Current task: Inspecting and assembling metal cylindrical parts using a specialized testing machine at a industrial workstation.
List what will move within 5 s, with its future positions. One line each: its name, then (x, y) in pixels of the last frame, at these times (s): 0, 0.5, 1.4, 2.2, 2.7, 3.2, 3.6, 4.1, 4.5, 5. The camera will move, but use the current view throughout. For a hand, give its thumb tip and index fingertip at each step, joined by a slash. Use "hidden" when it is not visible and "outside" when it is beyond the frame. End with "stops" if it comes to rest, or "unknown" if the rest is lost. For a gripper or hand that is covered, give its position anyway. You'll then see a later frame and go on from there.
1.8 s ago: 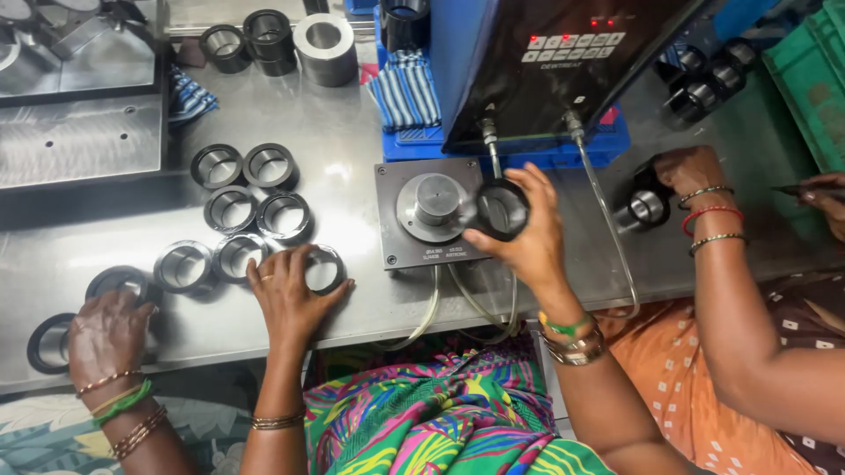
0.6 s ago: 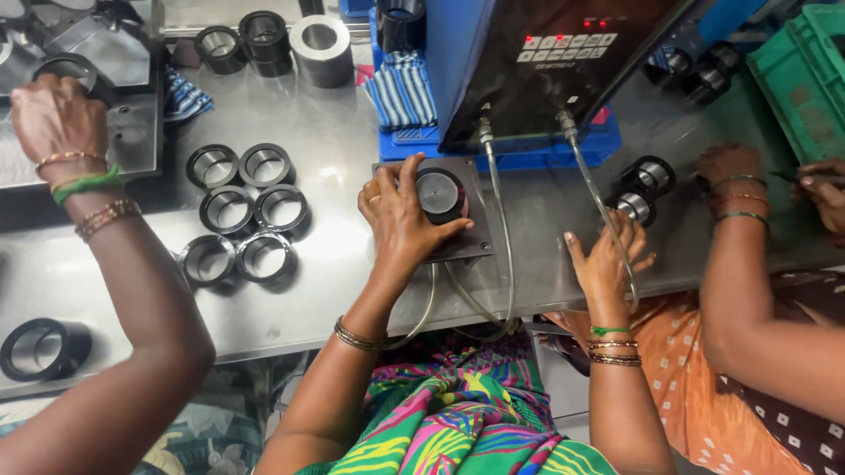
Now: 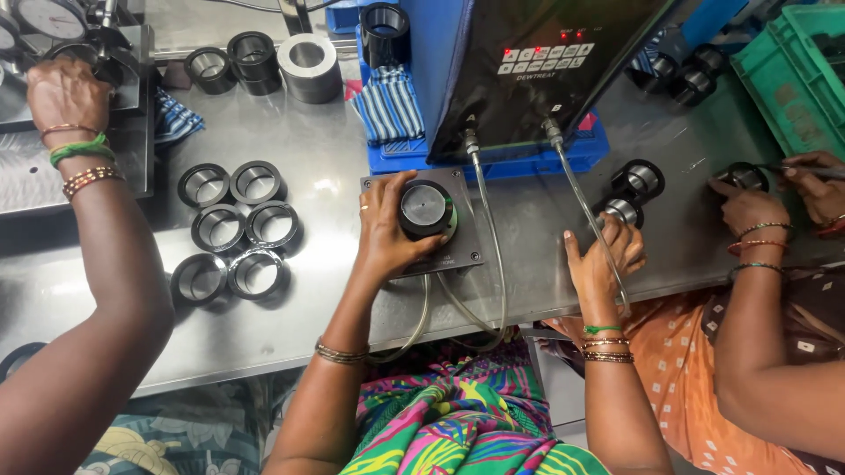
black metal ring: (257, 274) (257, 274) (243, 269) (174, 288) stops
black metal ring: (425, 207) (429, 202) (310, 272) (259, 271) stops
black metal ring: (621, 214) (616, 218) (545, 224) (417, 201) stops
left hand: (441, 239)/(412, 172) (449, 232)/(427, 175) (344, 285)/(307, 253) (295, 276)/(253, 254) stops
right hand: (567, 236)/(604, 216) (587, 223)/(650, 211) (526, 231)/(558, 225) (396, 229)/(430, 201) (397, 229)/(432, 207) (394, 231)/(432, 185) (388, 228)/(423, 194) (389, 227)/(423, 189) (383, 228)/(420, 192) (386, 227)/(423, 182)

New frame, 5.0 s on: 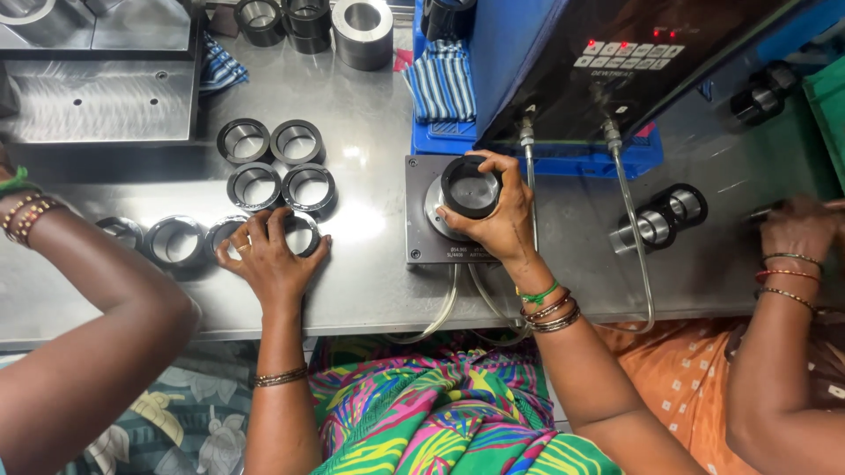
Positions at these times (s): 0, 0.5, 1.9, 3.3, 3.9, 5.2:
black metal ring: (298, 236) (299, 238) (297, 233) (271, 236) stops
black metal ring: (471, 186) (491, 181) (467, 194) (511, 207) (381, 223) (319, 249)
black metal ring: (651, 227) (651, 227) (651, 227) (629, 251) (610, 252) (494, 194)
left hand: (327, 240)/(289, 214) (328, 241)/(290, 216) (326, 238)/(286, 213) (500, 234)/(486, 171) (400, 235)/(361, 194) (513, 227)/(472, 163)
right hand: (437, 208)/(484, 167) (456, 195)/(501, 163) (438, 219)/(471, 170) (585, 261)/(648, 231) (587, 260)/(614, 232) (625, 207)/(670, 193)

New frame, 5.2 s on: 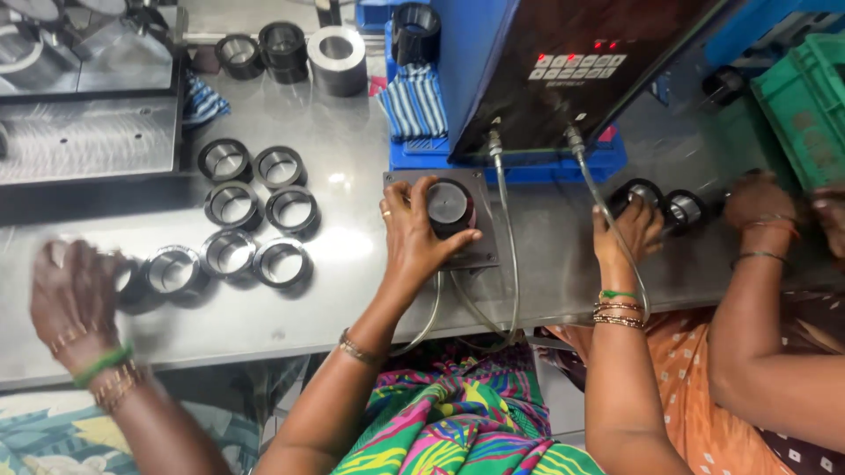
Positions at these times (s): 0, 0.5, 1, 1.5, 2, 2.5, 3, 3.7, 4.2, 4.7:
black metal ring: (639, 201) (594, 240) (592, 233) (579, 240) (473, 207) (446, 200) (440, 208) (445, 214) (444, 210) (445, 205)
black metal ring: (446, 203) (452, 207) (452, 204) (371, 184) (359, 234) (334, 240) (332, 241) (293, 218) stops
black metal ring: (683, 208) (683, 208) (683, 208) (683, 208) (683, 208) (683, 208) (683, 208) (637, 237) (556, 243) (527, 236)
left hand: (476, 235)/(433, 178) (472, 240)/(442, 174) (466, 230)/(445, 179) (405, 203)/(363, 161) (386, 248)/(347, 215) (361, 253)/(319, 219) (359, 251)/(316, 218) (437, 217)/(414, 194) (460, 240)/(432, 186) (461, 235)/(445, 178)
right hand: (591, 212)/(631, 196) (565, 253)/(622, 234) (563, 252)/(610, 229) (551, 254)/(581, 234) (451, 242)/(485, 183) (430, 238)/(452, 182) (448, 229)/(484, 167) (603, 246)/(665, 243) (529, 262)/(574, 235) (501, 256)/(543, 222)

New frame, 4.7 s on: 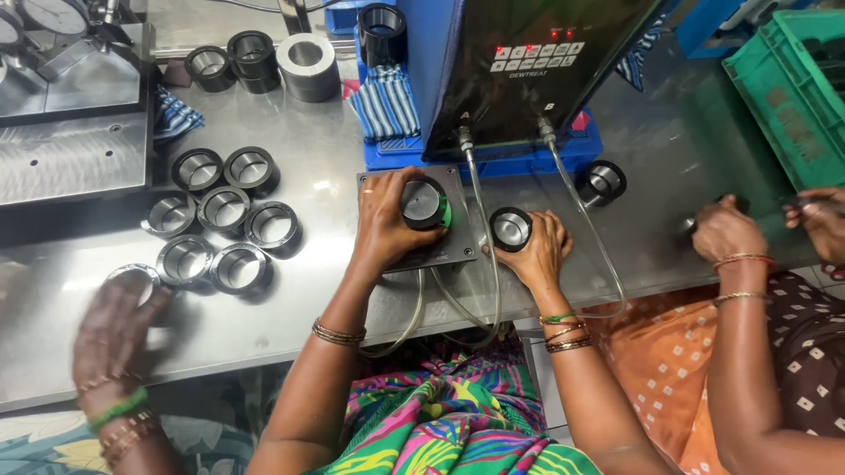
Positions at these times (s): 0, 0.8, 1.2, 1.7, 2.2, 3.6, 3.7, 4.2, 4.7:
black metal ring: (422, 202) (326, 256) (323, 254) (322, 252) (323, 252) (319, 251) (312, 253) (267, 244) (267, 244)
black metal ring: (511, 228) (431, 203) (423, 195) (431, 190) (425, 193) (424, 199) (424, 202) stops
black metal ring: hidden (526, 225) (526, 225) (526, 225) (526, 225) (526, 225) (526, 225) (594, 222) (579, 223)
left hand: (440, 231)/(420, 174) (354, 269)/(319, 231) (350, 266)/(311, 228) (350, 265)/(312, 229) (351, 265)/(312, 228) (349, 265)/(309, 228) (344, 266)/(301, 230) (317, 223)/(275, 203) (442, 243)/(408, 171)
right hand: (486, 250)/(527, 214) (412, 235)/(439, 177) (404, 228)/(427, 170) (405, 225)/(429, 169) (404, 228)/(428, 170) (410, 236)/(438, 167) (460, 205)/(490, 163) (564, 234)/(623, 218) (551, 238)/(594, 219)

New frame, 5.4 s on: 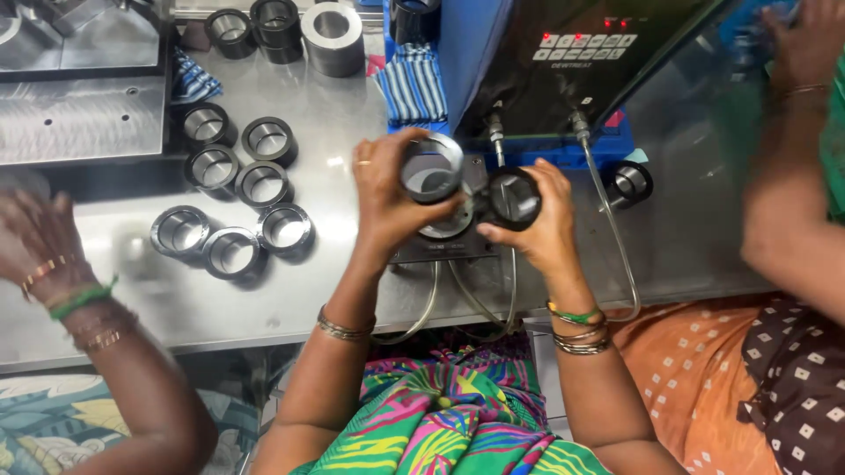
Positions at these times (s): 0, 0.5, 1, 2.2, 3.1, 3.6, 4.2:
black metal ring: (430, 168) (321, 222) (342, 216) (312, 184) stops
black metal ring: (626, 182) (626, 182) (626, 182) (586, 213) (438, 186) (438, 196) (439, 195)
black metal ring: (512, 198) (442, 187) (440, 196) (447, 195) (332, 230) (345, 246) (265, 242)
left hand: (460, 198)/(423, 135) (352, 232)/(306, 200) (368, 232)/(331, 194) (465, 231)/(440, 163) (365, 245)/(322, 206) (371, 266)/(338, 225) (353, 227)/(324, 203)
right hand: (480, 227)/(521, 171) (420, 221)/(449, 159) (512, 184)/(533, 167) (561, 229)/(605, 206) (419, 220)/(445, 157) (422, 229)/(452, 164) (551, 221)/(561, 217)

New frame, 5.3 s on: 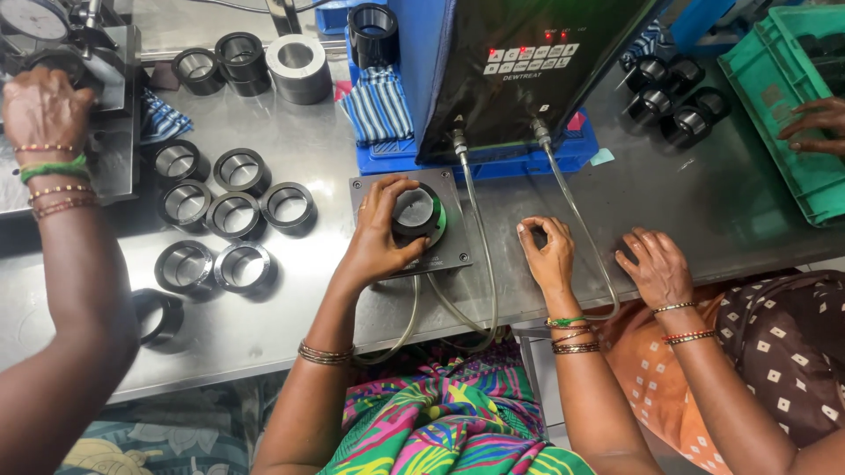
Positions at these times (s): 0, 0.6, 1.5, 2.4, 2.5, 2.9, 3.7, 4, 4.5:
black metal ring: (185, 267) (185, 267) (185, 267) (176, 275) (173, 278) (160, 282) outside stops
black metal ring: (288, 206) (288, 206) (288, 206) (290, 221) (291, 223) (276, 236) (157, 270) (147, 264) hidden
black metal ring: (415, 211) (416, 210) (310, 287) (298, 269) (301, 272) (279, 286) (180, 309) (134, 319) hidden
black metal ring: (243, 268) (243, 268) (243, 268) (230, 303) (230, 306) (203, 316) (9, 331) stops
black metal ring: (177, 161) (177, 161) (177, 161) (177, 161) (177, 161) (177, 161) (177, 161) (173, 160) (171, 232)
black metal ring: (240, 170) (240, 170) (240, 170) (242, 202) (242, 203) (229, 209) (148, 223) (107, 230) (107, 230)
black metal ring: (185, 203) (185, 203) (185, 203) (192, 224) (193, 226) (180, 230) hidden hidden hidden
left hand: (429, 244)/(416, 182) (437, 239)/(414, 183) (343, 308)/(313, 268) (281, 232)/(244, 216) (282, 231)/(245, 214) (262, 242)/(228, 222) (219, 204)/(190, 186) (212, 195)/(183, 169) (204, 242)/(168, 250)

